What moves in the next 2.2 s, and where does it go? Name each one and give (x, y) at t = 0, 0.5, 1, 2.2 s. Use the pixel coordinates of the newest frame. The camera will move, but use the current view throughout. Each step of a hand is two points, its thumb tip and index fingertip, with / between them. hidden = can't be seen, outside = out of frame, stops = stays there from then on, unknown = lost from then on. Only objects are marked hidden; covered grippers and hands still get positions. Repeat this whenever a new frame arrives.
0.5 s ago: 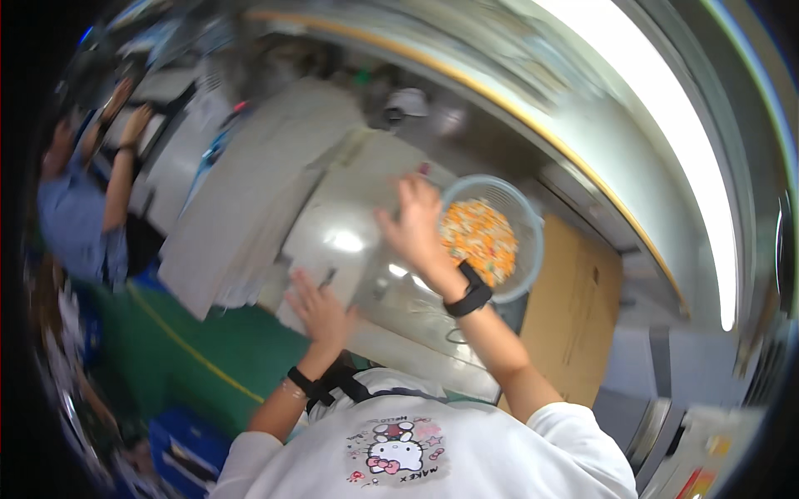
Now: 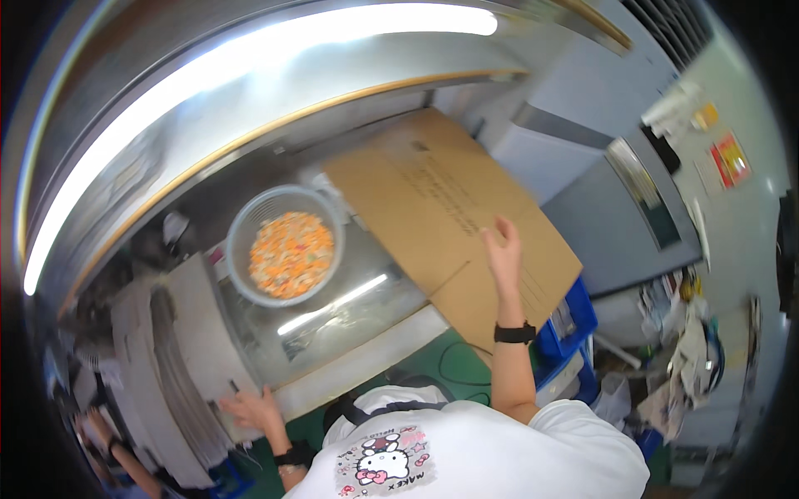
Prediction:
flattened brown cardboard box: (456, 225) (459, 237) (506, 273) outside
left hand: (264, 390)/(240, 396) (272, 333)/(238, 325) (421, 325)/(424, 320) (457, 388)/(441, 379)
right hand: (483, 234)/(496, 223) (507, 340)/(502, 334) (519, 406)/(527, 389) outside

